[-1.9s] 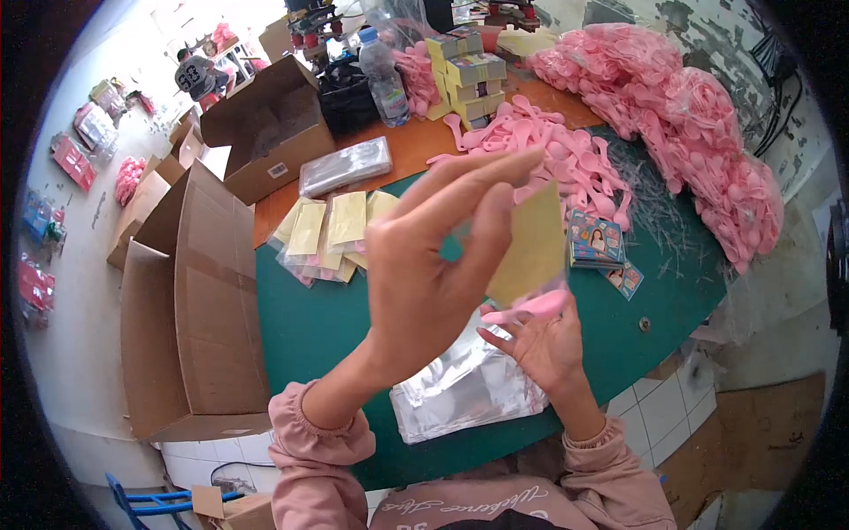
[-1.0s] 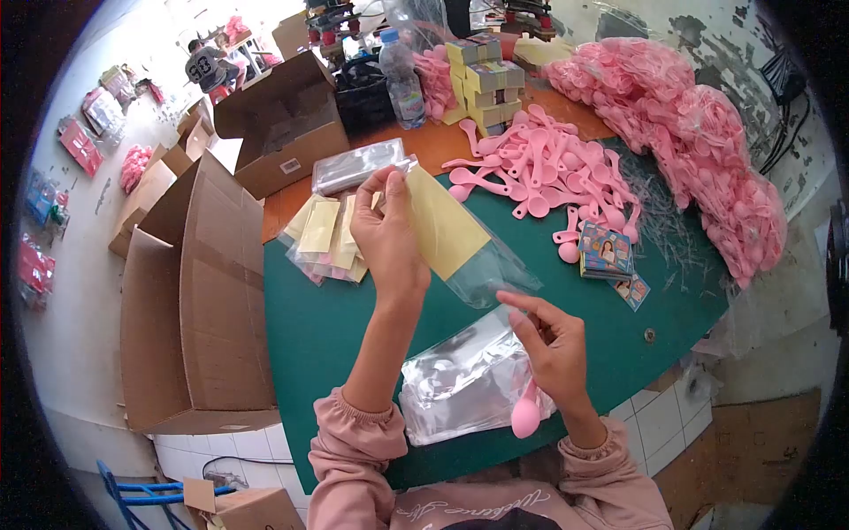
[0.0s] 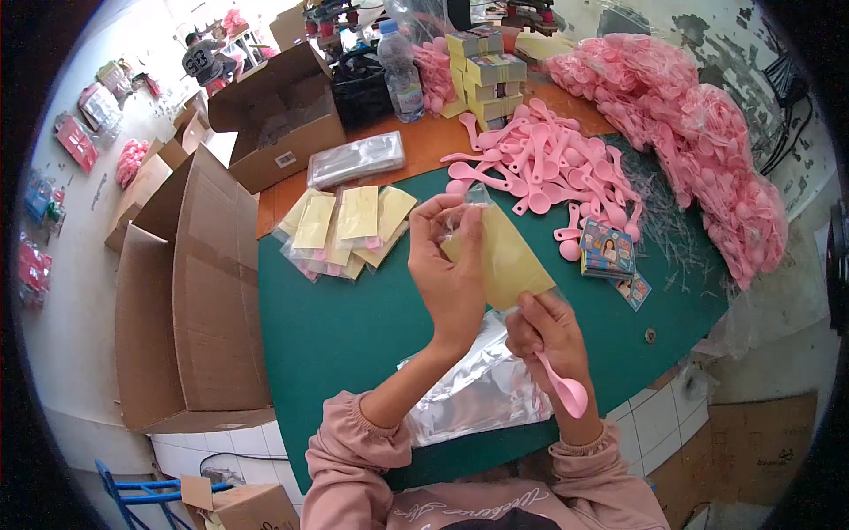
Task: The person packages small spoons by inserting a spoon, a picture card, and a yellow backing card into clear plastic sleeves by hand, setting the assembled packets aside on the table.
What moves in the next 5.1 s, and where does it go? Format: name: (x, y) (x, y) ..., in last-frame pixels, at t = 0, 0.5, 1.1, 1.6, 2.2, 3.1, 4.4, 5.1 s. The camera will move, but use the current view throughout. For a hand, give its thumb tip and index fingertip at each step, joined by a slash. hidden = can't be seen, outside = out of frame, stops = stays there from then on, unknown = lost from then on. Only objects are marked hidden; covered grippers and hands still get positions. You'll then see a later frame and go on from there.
clear plastic sleeve: (504, 254) (526, 261) (447, 232) (460, 253) (404, 242) (613, 298) hidden hidden
picture card with yellow back: (507, 257) (533, 262) (447, 231) (463, 253) (496, 275) (500, 289) stops
pink plastic spoon: (560, 382) (583, 377) (564, 373) (568, 372) (568, 356) (539, 297) (543, 275) (486, 267)
clear plastic sleeve: hidden hidden hidden hidden hidden (467, 345) (435, 320) (449, 320)
left hand: (467, 208)/(452, 198) (486, 207)/(472, 198) (346, 187)/(346, 183) (375, 209)/(372, 200) (308, 198)/(307, 196) (489, 291)/(480, 265) (464, 304)/(464, 291) (471, 298)/(473, 282)
right hand: (522, 300)/(506, 286) (552, 296)/(543, 292) (520, 288)/(514, 284) (531, 275)/(519, 263) (520, 275)/(521, 287) (658, 301)/(644, 283) (549, 254)/(548, 237) (520, 249)/(528, 222)

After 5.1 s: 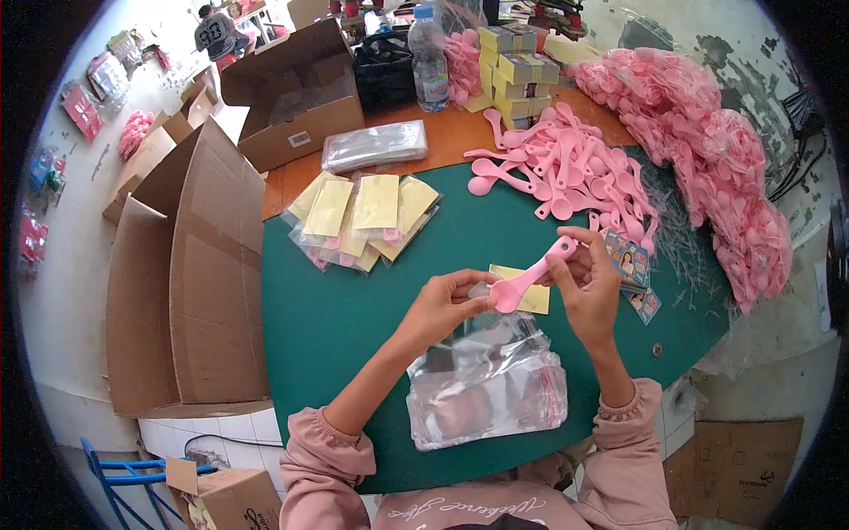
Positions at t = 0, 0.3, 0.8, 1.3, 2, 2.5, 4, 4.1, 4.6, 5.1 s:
picture card with yellow back: (527, 294) (527, 294) (527, 294) (526, 294) (525, 295) (526, 314) (502, 288) (497, 280) (481, 239) (483, 241)
pink plastic spoon: (531, 276) (514, 294) (456, 319) (438, 314) (456, 331) (455, 344) (492, 310) (499, 302) hidden hidden
clear plastic sleeve: (475, 325) (479, 331) (475, 292) (462, 278) (480, 319) (483, 334) (507, 296) (509, 288) (484, 258) (484, 257)
left hand: (495, 302)/(496, 285) (505, 300)/(509, 282) (479, 267)/(501, 281) (451, 256)/(473, 269) (491, 287)/(494, 293) (502, 305)/(506, 296) (464, 307)/(479, 269) (469, 294)/(475, 256) (471, 296)/(461, 265) (475, 299)/(454, 259)
right hand: (552, 257)/(561, 230) (531, 270)/(550, 250) (543, 296)/(509, 270) (537, 295)/(529, 270) (545, 281)/(549, 273) (547, 303)/(559, 296) (532, 293)/(539, 291) (533, 279)/(540, 278) (497, 312)/(492, 291) (491, 318)/(492, 304)

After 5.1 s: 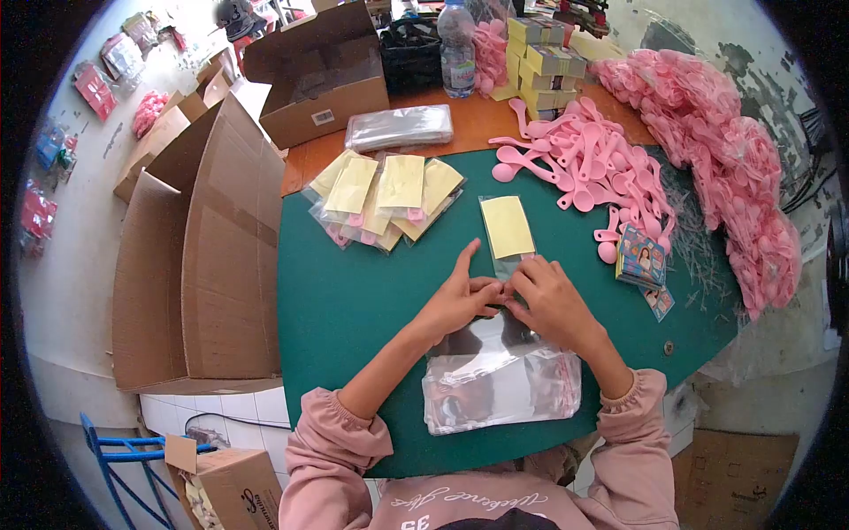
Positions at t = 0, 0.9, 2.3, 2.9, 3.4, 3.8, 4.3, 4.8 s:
picture card with yellow back: (507, 227) (503, 229) (503, 234) (407, 178) (395, 181) stops
pink plastic spoon: hidden (515, 267) (516, 267) (415, 213) hidden hidden hidden hidden
clear plastic sleeve: (508, 242) (504, 247) (503, 240) (406, 186) (394, 188) stops
pink plastic spoon: hidden hidden hidden hidden hidden hidden (559, 214) (559, 245)
clear plastic sleeve: hidden hidden hidden (494, 325) (499, 320) (488, 320) (493, 282) (498, 289)
left hand: (498, 283)/(477, 242) (494, 279)/(505, 275) (487, 266)/(478, 257) (403, 219)/(396, 182) (510, 318)/(510, 292) (498, 313)/(497, 302) (507, 275)/(504, 256) (518, 272)/(515, 255)
right hand: (512, 303)/(514, 289) (623, 219)/(623, 212) (528, 261)/(535, 258) (557, 176)/(565, 167) (538, 167)/(545, 163) (508, 161)/(522, 142) (580, 200)/(576, 186) (580, 221)/(597, 206)

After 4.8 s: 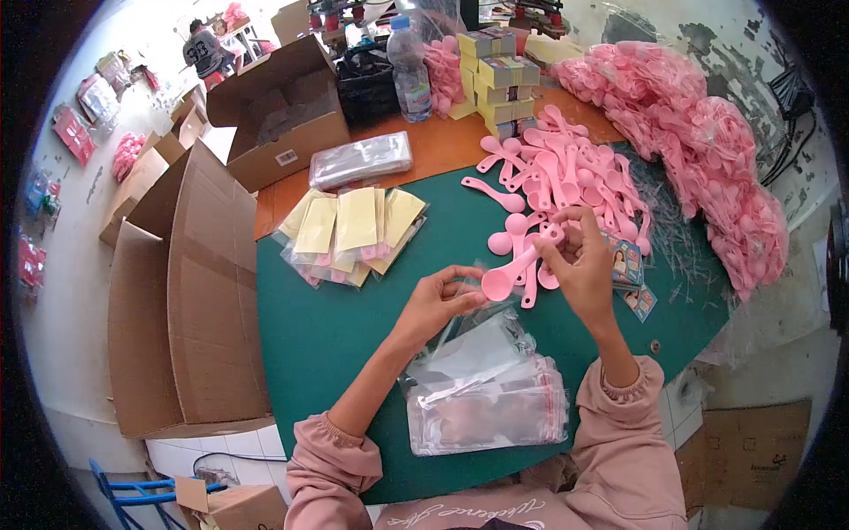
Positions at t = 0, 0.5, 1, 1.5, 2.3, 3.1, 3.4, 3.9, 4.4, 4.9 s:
pink plastic spoon: (520, 265) (500, 289) (454, 319) (456, 326) (452, 325) (472, 309) (483, 309) (472, 304) (461, 299) (450, 294)
clear plastic sleeve: (464, 315) (471, 313) (469, 287) (469, 304) (464, 313) (490, 296) (492, 298) (450, 286) (449, 284) (438, 282)
picture card with yellow back: (625, 262) (625, 262) (625, 262) (627, 249) (529, 271) (494, 290) (481, 290) (445, 271) (443, 270) (432, 262)
left hand: (483, 296)/(481, 278) (483, 299)/(490, 305) (471, 268)/(490, 274) (478, 277)/(494, 291) (479, 276)/(491, 290) (449, 317)/(466, 275) (455, 310)/(468, 276) (446, 317)/(415, 281) (443, 326)/(417, 281) (437, 316)/(411, 267)
right hand: (539, 239)/(556, 221) (525, 254)/(535, 243) (628, 253)/(638, 239) (657, 243)/(664, 244) (563, 250)/(558, 239) (510, 290)/(510, 279) (502, 296)/(509, 288) (481, 334)/(472, 310) (458, 353)/(459, 337) (478, 365)/(480, 352)

